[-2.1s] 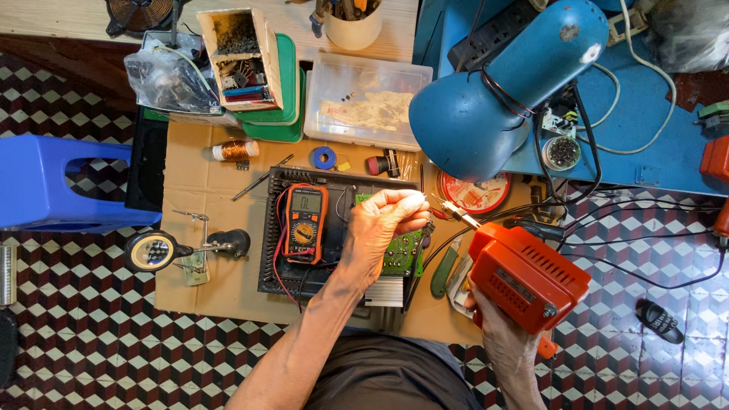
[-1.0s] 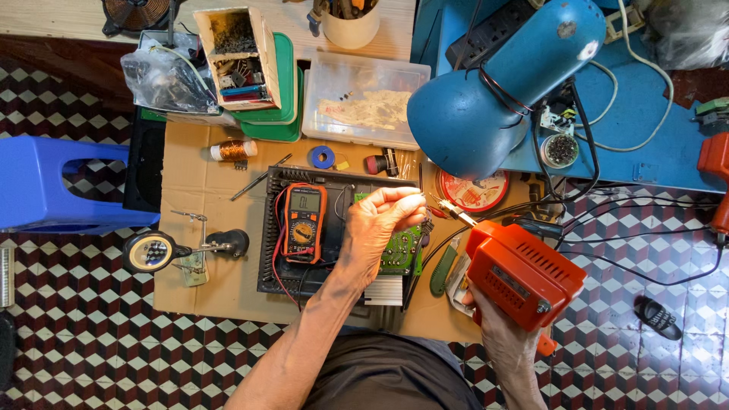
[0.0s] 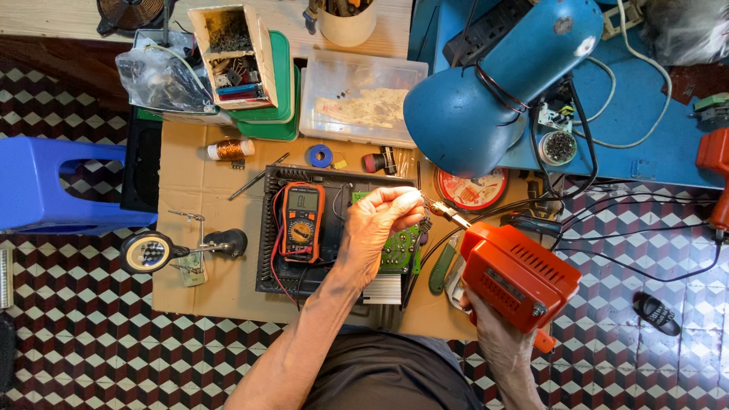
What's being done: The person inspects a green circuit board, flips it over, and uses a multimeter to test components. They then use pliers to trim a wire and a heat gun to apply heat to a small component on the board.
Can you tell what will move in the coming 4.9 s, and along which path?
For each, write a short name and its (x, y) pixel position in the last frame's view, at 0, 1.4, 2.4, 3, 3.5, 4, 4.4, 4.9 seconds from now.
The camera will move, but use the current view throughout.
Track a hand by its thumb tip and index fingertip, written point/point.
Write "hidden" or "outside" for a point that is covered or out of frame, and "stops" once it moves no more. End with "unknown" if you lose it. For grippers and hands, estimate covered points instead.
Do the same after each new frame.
red soldering gun: (518, 274) (521, 276) (543, 278) (525, 271) (523, 267) (523, 268) (537, 267) (657, 238)
right hand: (474, 295)/(488, 276) (474, 299)/(485, 280) (486, 287)/(488, 277) (472, 292)/(473, 277) (470, 295)/(465, 277) (471, 295)/(474, 276) (473, 285)/(473, 271) (605, 239)/(588, 238)

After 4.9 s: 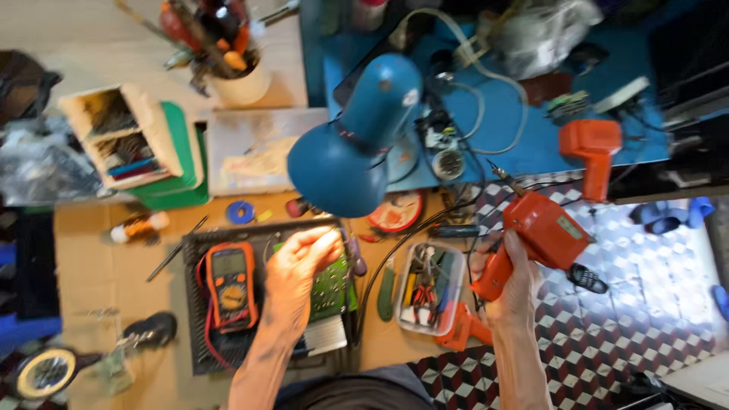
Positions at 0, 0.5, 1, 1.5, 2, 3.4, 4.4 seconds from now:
red soldering gun: (541, 231) (552, 150) (552, 137) (540, 143) stops
green and yellow circuit board with heatsink: (327, 287) (327, 287) (327, 287) (327, 287) (327, 287) (328, 265) (413, 271)
left hand: (329, 239)/(331, 230) (308, 247)/(307, 240) (290, 250)/(294, 240) (292, 268)/(296, 259) (277, 269)/(281, 260) (292, 267)/(298, 260) (368, 241)/(367, 229)
right hand: (511, 237)/(500, 238) (535, 153)/(524, 163) (534, 157)/(539, 193) (362, 266)/(371, 264) (379, 262)/(389, 256) (307, 295)/(344, 243) (455, 271)/(429, 268)

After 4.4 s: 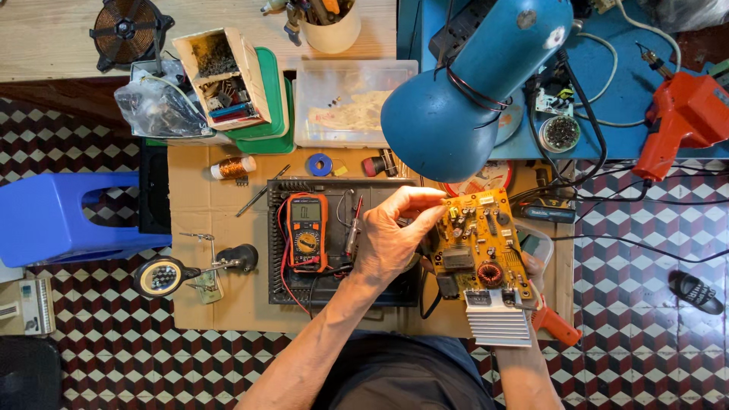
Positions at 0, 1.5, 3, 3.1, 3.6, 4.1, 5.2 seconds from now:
left hand: (439, 210)/(440, 197) (431, 215)/(428, 178) (418, 210)/(411, 179) (418, 209)/(411, 178) (417, 208)/(409, 175) (417, 208)/(412, 176) (427, 214)/(422, 184)
right hand: (527, 254)/(497, 246) (517, 260)/(483, 245) (517, 266)/(479, 251) (518, 266)/(479, 252) (517, 263)/(475, 245) (517, 265)/(483, 255) (515, 267)/(480, 257)

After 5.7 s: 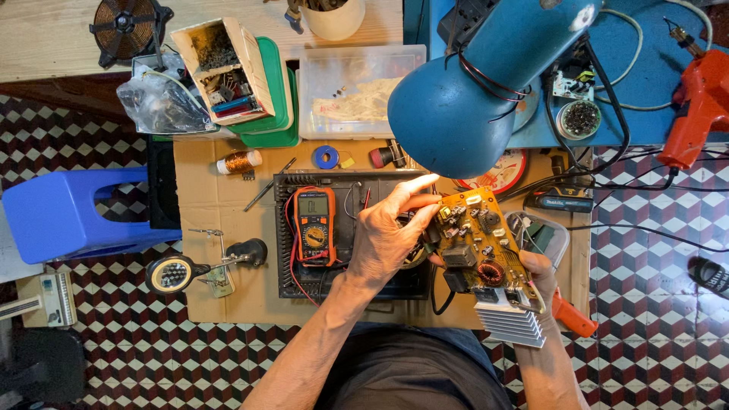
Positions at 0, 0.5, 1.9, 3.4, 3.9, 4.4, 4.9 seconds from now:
left hand: (434, 209)/(432, 174) (433, 211)/(432, 174) (433, 213)/(437, 177) (433, 211)/(438, 183) stops
right hand: (526, 257)/(485, 243) (521, 258)/(475, 241) (525, 256)/(474, 250) (525, 258)/(495, 257) (527, 259)/(494, 257) (524, 257)/(490, 257) (523, 267)/(464, 234)

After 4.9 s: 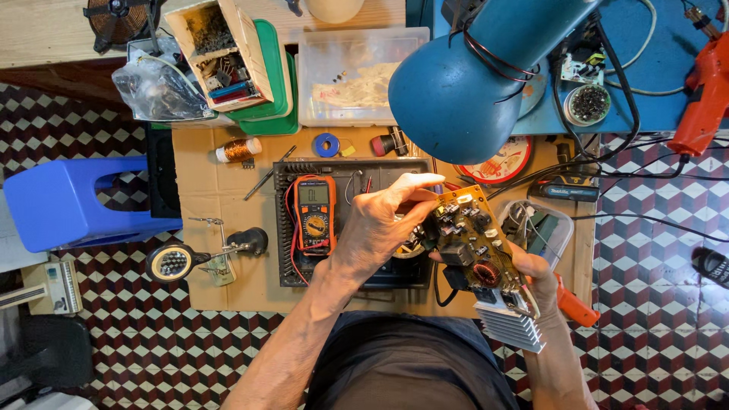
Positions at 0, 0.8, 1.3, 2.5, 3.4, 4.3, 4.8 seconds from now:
green and yellow circuit board with heatsink: (474, 245) (457, 263) (454, 266) (451, 267) (463, 266) stops
left hand: (435, 206)/(439, 177) (412, 218)/(415, 211) (410, 218)/(413, 214) (416, 228)/(422, 206) (423, 238)/(427, 208) (424, 215)/(433, 213) (425, 214)/(432, 211)
right hand: (521, 259)/(463, 226) (493, 278)/(447, 237) (486, 286)/(444, 239) (469, 297)/(454, 230) (485, 295)/(466, 235) (477, 298)/(459, 235) (483, 298)/(457, 234)

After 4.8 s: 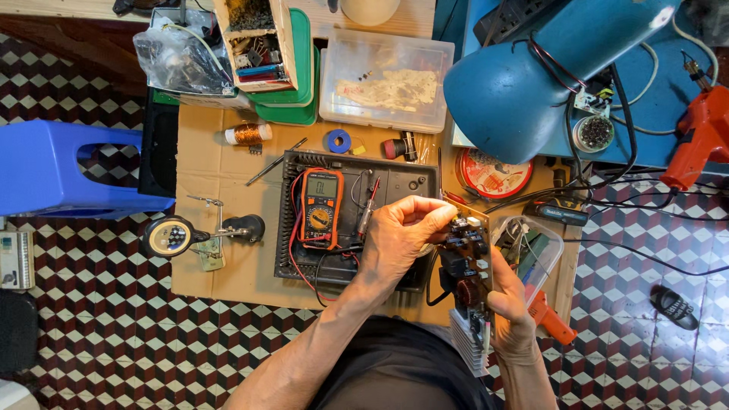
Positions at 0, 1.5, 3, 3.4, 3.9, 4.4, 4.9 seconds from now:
green and yellow circuit board with heatsink: (470, 265) (436, 248) (432, 242) (429, 239) (441, 244) (438, 244) (434, 244)
left hand: (447, 211)/(451, 210) (414, 205)/(430, 204) (426, 216)/(436, 199) (430, 213)/(430, 195) (447, 222)/(445, 203) (441, 220)/(442, 205) (438, 214)/(438, 202)
right hand: (495, 295)/(467, 237) (412, 289)/(444, 225) (406, 274)/(444, 221) (401, 268)/(439, 218) (406, 277)/(451, 231) (401, 277)/(446, 232) unknown

